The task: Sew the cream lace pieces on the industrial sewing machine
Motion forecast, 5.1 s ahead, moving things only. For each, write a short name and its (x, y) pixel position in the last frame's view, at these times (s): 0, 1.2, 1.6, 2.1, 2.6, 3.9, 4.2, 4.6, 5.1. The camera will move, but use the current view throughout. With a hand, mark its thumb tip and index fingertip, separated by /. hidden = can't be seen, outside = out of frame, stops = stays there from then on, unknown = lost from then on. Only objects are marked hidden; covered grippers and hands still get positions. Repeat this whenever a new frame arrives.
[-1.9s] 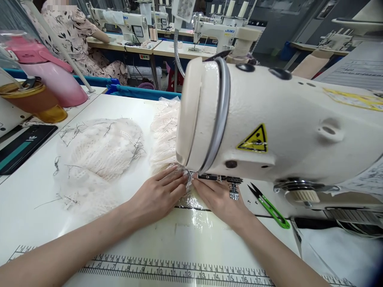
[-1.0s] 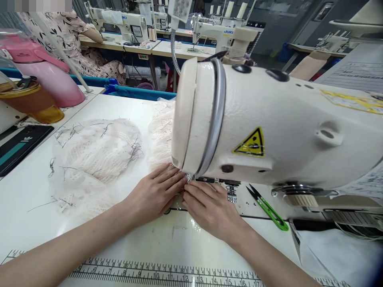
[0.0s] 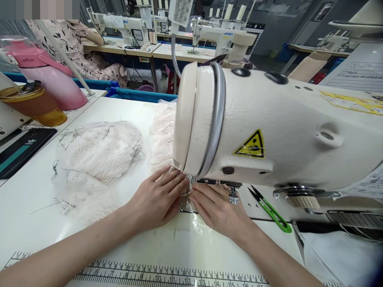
cream lace piece: (173, 175) (171, 171) (170, 167) (168, 165) (167, 164) (170, 161) stops
cream lace piece: (85, 196) (85, 196) (85, 196) (85, 196) (85, 196) (70, 200) (169, 223) (183, 223) (182, 219)
left hand: (181, 197)/(190, 184) (183, 196)/(192, 184) (184, 195)/(189, 183) (183, 194)/(186, 180) (183, 195)/(188, 180) (108, 230)/(111, 206) (161, 280)/(168, 265) (175, 215)/(178, 197) (167, 205)/(183, 198)
right hand: (194, 197)/(194, 194) (200, 191)/(197, 182) (193, 193)/(196, 182) stops

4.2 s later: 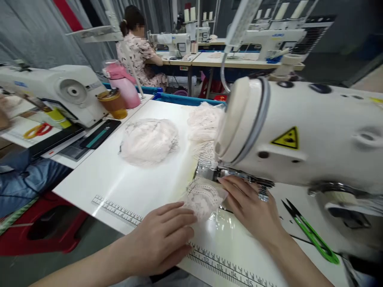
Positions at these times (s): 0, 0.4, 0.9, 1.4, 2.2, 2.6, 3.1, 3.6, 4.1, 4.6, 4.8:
cream lace piece: (201, 201) (211, 208) (211, 204) (206, 213) (205, 194) (204, 188) (203, 187) (205, 184) (205, 179) (209, 178) (210, 179)
left hand: (191, 242)/(196, 235) (203, 201)/(207, 188) (198, 189)/(214, 187) (214, 269)/(229, 261) (211, 192)/(221, 180) (213, 185)/(219, 177) (214, 185)/(219, 177) (210, 190)/(212, 180) (190, 191)/(197, 193) (208, 179)/(206, 187) (206, 182)/(218, 184)
right hand: (231, 189)/(221, 178) (233, 197)/(217, 198) (234, 198)/(218, 193) (234, 197)/(217, 193) (236, 194)/(223, 185) (231, 197)/(217, 184) (237, 196)/(220, 184) (236, 194)/(222, 182) (226, 193)/(216, 192) stops

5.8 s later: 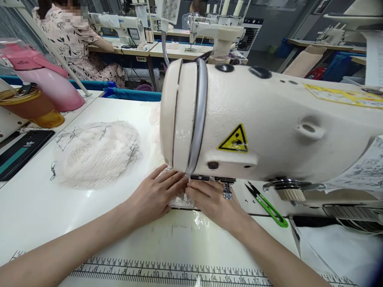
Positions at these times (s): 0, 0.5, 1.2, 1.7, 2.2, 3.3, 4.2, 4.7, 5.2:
cream lace piece: (176, 185) (176, 183) (173, 178) (173, 177) (173, 177) (175, 180) (172, 181) (171, 178) (171, 178)
left hand: (165, 196)/(187, 181) (174, 195)/(189, 180) (169, 187)/(183, 180) (170, 193)/(182, 179) (174, 195)/(182, 180) (172, 190)/(181, 190) (174, 198)/(167, 204) (174, 198)/(171, 201) (169, 201)/(186, 183)
right hand: (200, 188)/(192, 194) (201, 191)/(193, 185) (194, 191)/(183, 188) (197, 191)/(184, 189) (198, 188)/(188, 186) (201, 186)/(189, 179) (181, 203)/(178, 207) (181, 204)/(177, 210) (180, 205)/(176, 207)

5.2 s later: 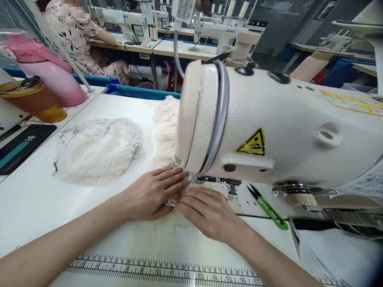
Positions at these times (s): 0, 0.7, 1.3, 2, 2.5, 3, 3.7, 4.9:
cream lace piece: (175, 178) (175, 176) (177, 176) (176, 171) (175, 168) (174, 166) (173, 162) (171, 159)
left hand: (172, 200)/(189, 183) (174, 199)/(188, 182) (176, 200)/(190, 182) (181, 198)/(189, 187) (180, 186)/(182, 185) (177, 185)/(184, 179) (179, 187)/(187, 179) (181, 186)/(186, 177)
right hand: (184, 205)/(180, 207) (189, 201)/(186, 206) (198, 195)/(191, 199) (200, 192)/(191, 190) (193, 193)/(186, 194) (195, 191)/(186, 188) (200, 183)/(192, 179) (191, 191)/(187, 180)

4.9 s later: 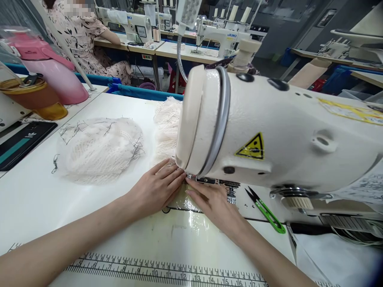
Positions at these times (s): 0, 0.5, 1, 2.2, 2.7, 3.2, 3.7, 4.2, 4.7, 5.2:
cream lace piece: (101, 149) (101, 149) (101, 149) outside (161, 225) (168, 219) (172, 216) (172, 214) (173, 213) (168, 204)
left hand: (180, 186)/(185, 178) (181, 187)/(185, 175) (175, 178)/(172, 172) unknown
right hand: (190, 193)/(186, 181) (192, 192)/(187, 179) (206, 193)/(194, 185) unknown

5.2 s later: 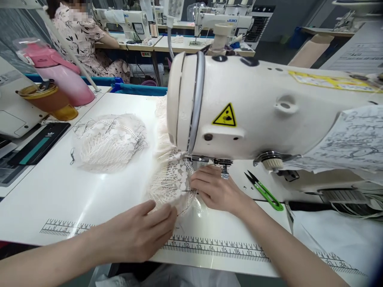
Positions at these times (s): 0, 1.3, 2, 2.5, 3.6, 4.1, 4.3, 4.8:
cream lace piece: (172, 187) (177, 175) (179, 171) (178, 169) (176, 167) (177, 165) (177, 164) (176, 162)
left hand: (167, 232)/(171, 225) (175, 188)/(186, 182) (179, 186)/(189, 180) (176, 185)/(183, 183) (177, 178)/(187, 167) (181, 180)/(191, 169) (182, 180)/(191, 168) (182, 179)/(188, 174)
right hand: (201, 184)/(193, 190) (194, 185)/(188, 187) (197, 181)/(191, 178) (192, 182)/(187, 184) (195, 176)/(187, 175) (199, 173)/(192, 171) (201, 169)/(193, 168) (199, 171)/(195, 169)

